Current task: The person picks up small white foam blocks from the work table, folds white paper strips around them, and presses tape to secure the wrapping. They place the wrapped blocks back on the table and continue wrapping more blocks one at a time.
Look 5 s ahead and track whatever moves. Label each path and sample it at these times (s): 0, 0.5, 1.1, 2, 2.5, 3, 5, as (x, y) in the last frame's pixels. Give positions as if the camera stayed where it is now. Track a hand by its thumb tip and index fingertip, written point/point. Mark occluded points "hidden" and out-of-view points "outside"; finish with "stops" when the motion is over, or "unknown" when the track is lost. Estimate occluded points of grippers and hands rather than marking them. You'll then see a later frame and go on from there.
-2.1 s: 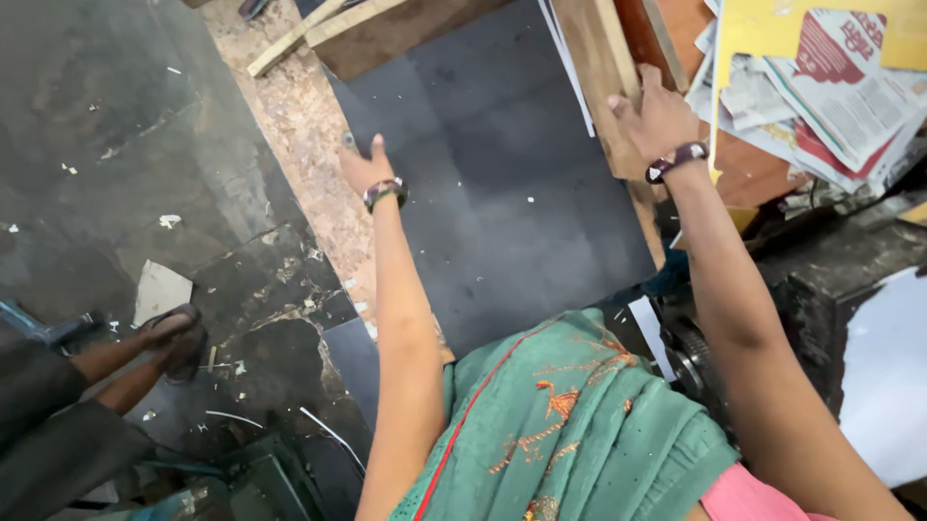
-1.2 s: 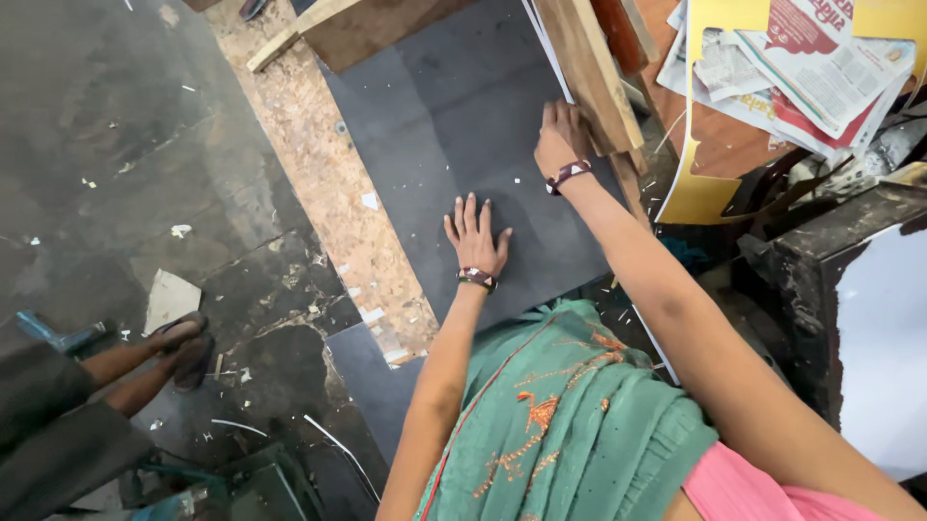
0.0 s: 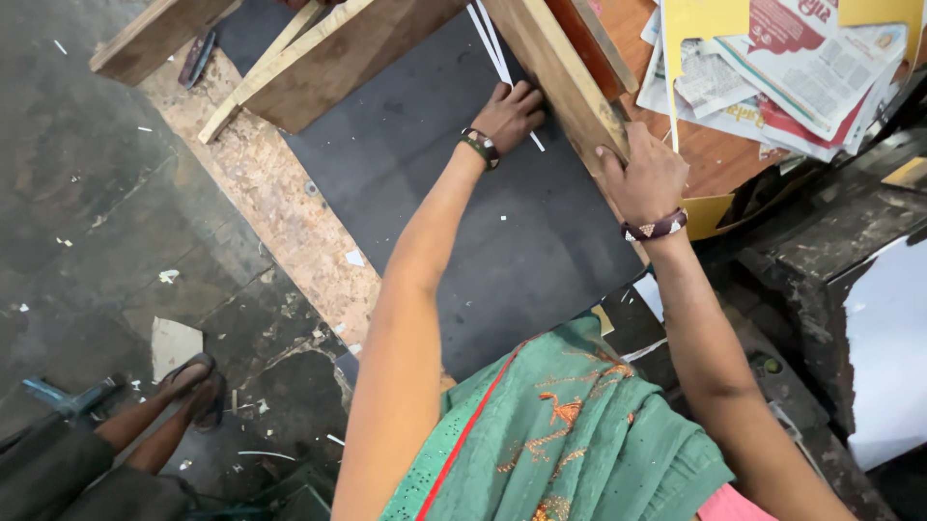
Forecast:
long white paper strips: (495, 55) (493, 77) (181, 178) (208, 98) (236, 125) stops
white foam block: hidden hidden hidden (519, 160) (519, 169) (507, 177) (482, 98)
white foam block: hidden hidden hidden (400, 57) (410, 50) (477, 170) (459, 109)
left hand: (539, 119)/(541, 115) (519, 167)/(530, 158) (351, 232)/(356, 224) (316, 197)/(312, 190) (403, 76)/(397, 19) (487, 177)/(481, 151) (476, 98)/(460, 88)
right hand: (599, 148)/(626, 134) (602, 118)/(622, 99) (618, 162)/(636, 148) (517, 197)/(511, 163) (517, 185)/(509, 155) (503, 189)/(505, 156) unknown

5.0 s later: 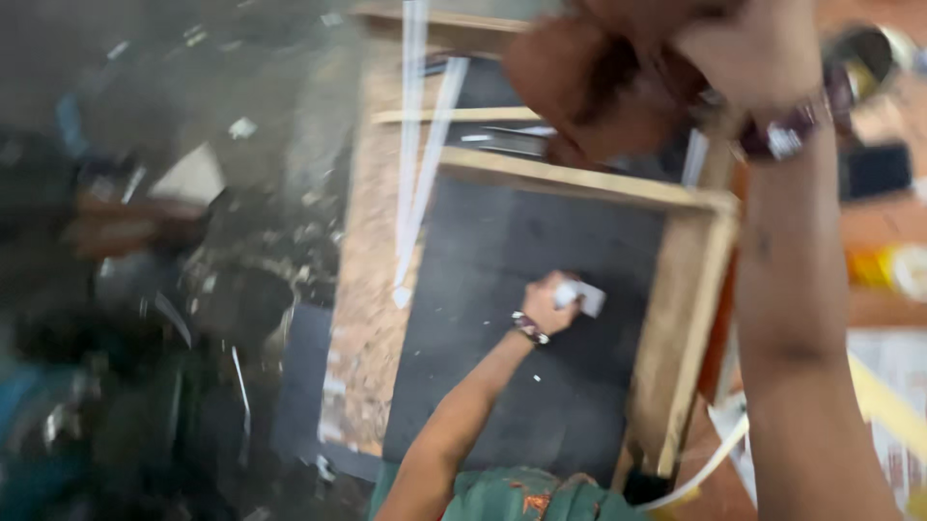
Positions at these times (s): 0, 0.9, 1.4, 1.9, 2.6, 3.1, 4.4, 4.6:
white foam block: (588, 300) (455, 316) (218, 373) (151, 247) outside outside (69, 226) (112, 269)
white foam block: (565, 295) (428, 314) (233, 373) (169, 276) outside outside (47, 208) (85, 256)
roll of white tape: hidden hidden hidden hidden hidden outside (34, 233) (70, 289)
left hand: (584, 295)/(579, 277) (454, 311)/(456, 293) (245, 357)/(256, 346) (168, 248)/(187, 239) outside outside (47, 226)/(57, 236) (93, 277)/(101, 282)

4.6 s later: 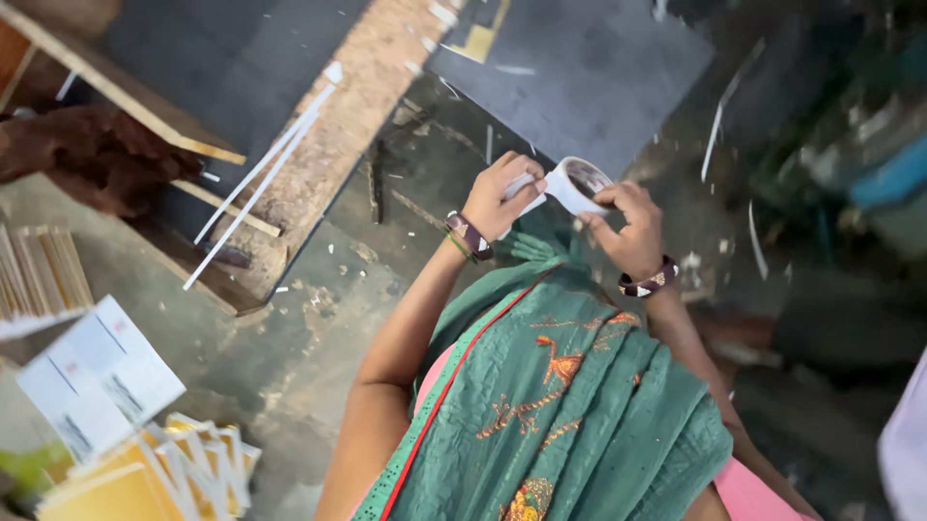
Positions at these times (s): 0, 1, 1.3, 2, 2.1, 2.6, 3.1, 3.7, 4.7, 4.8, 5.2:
white foam block: (520, 184) outside outside outside outside outside outside outside outside outside outside
white foam block: (532, 204) outside outside outside stops
roll of white tape: (581, 187) outside outside outside outside outside outside outside outside outside outside
left hand: (541, 183)/(538, 177) outside outside outside outside outside outside outside outside outside outside
right hand: (585, 214)/(599, 199) outside outside outside outside outside outside outside outside outside outside

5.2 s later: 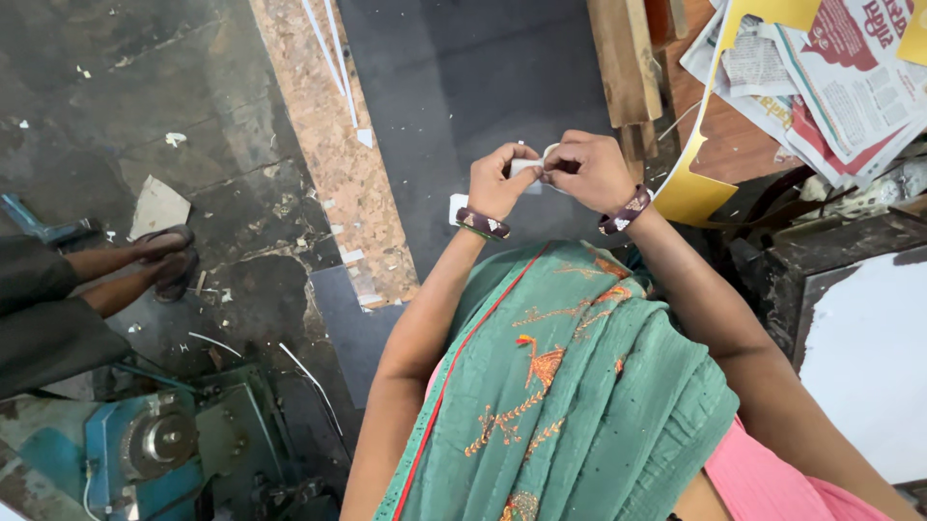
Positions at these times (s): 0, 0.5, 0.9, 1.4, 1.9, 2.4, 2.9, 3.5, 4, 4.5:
white foam block: (524, 169) (524, 166) (520, 163) (489, 138) (524, 154) (548, 171) (545, 185) (557, 184) (573, 195) (563, 181)
roll of white tape: (562, 159) (573, 147) (569, 145) (557, 100) (554, 116) stops
left hand: (536, 166)/(534, 158) (532, 158)/(532, 152) (524, 151)/(522, 144) (484, 137)/(483, 121) (524, 164)/(514, 140) (544, 185)/(539, 160) (529, 183)/(535, 173) (555, 204)/(544, 160) (563, 212)/(553, 157) (557, 194)/(556, 154)
right hand: (548, 174)/(548, 165) (548, 168)/(551, 160) (540, 169)/(546, 161) (549, 134)/(543, 128) (558, 151)/(557, 123) (553, 165)/(555, 146) (547, 205)/(545, 161) (560, 195)/(563, 166) (568, 188)/(583, 188) (559, 201)/(563, 166)

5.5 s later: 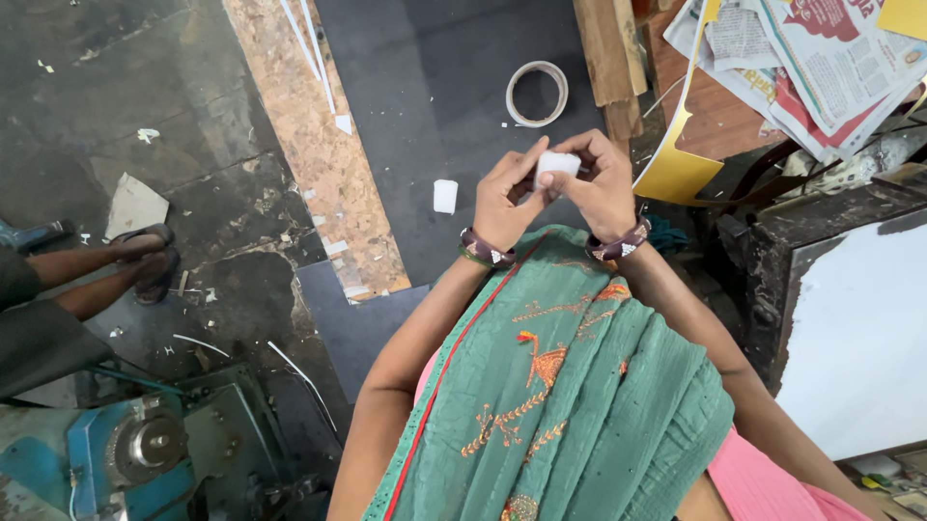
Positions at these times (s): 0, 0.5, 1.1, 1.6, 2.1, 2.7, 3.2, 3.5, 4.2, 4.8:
white foam block: (558, 168) (557, 175) (551, 162) (542, 163) (544, 165) (547, 169) (550, 175) (548, 178) (554, 183) (555, 196)
left hand: (554, 189)/(547, 140) (556, 189)/(549, 145) (542, 183)/(538, 139) (541, 187)/(535, 143) (543, 186)/(538, 143) (549, 196)/(544, 144) (544, 192)/(552, 157) (544, 194)/(550, 164) (542, 190)/(546, 172) (546, 192)/(549, 180)
right hand: (546, 173)/(559, 156) (568, 146)/(559, 153) (564, 184)/(568, 154) (561, 189)/(559, 181) (564, 186)/(563, 183) (566, 191)/(566, 181) (569, 196)/(570, 185) (560, 199)/(565, 185) (567, 188)/(563, 157) (563, 190)/(566, 182)

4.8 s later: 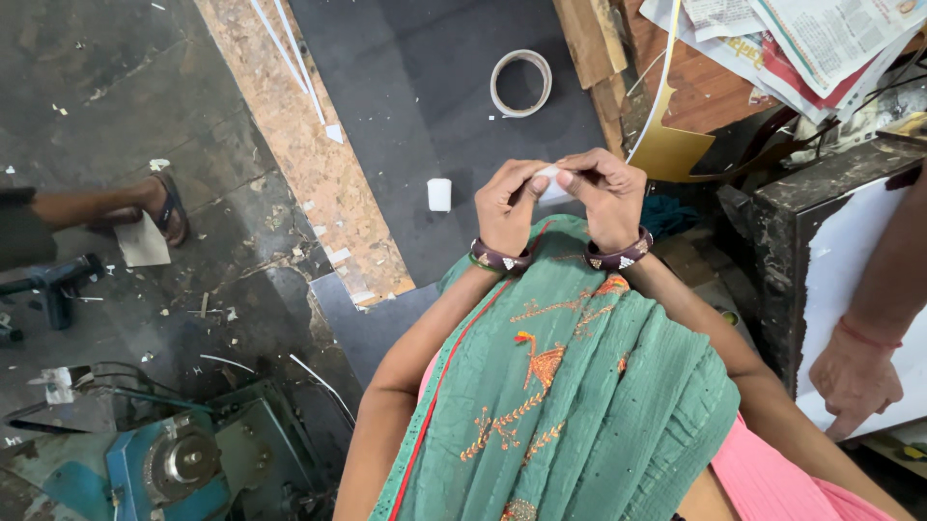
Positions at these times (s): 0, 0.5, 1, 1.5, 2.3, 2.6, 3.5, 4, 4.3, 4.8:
white foam block: (553, 182) (546, 163) (550, 169) (539, 166) (533, 163) (533, 167) (534, 174) (541, 173) (541, 176) (538, 181)
left hand: (544, 179)/(545, 167) (539, 172)/(539, 148) (538, 174)/(541, 165) (528, 164)/(531, 156) (531, 183)/(523, 135) (546, 193)/(528, 144) (545, 197)/(531, 151) (551, 200)/(538, 150) (549, 205)/(540, 153) (539, 207)/(532, 161)
right hand: (561, 176)/(563, 167) (565, 158)/(556, 144) (551, 178)/(557, 161) (553, 154)/(546, 143) (557, 164)/(554, 154) (551, 185)/(546, 178) (555, 192)/(551, 184) (565, 194)/(557, 182) (566, 195)/(561, 184) (596, 153)/(593, 147)

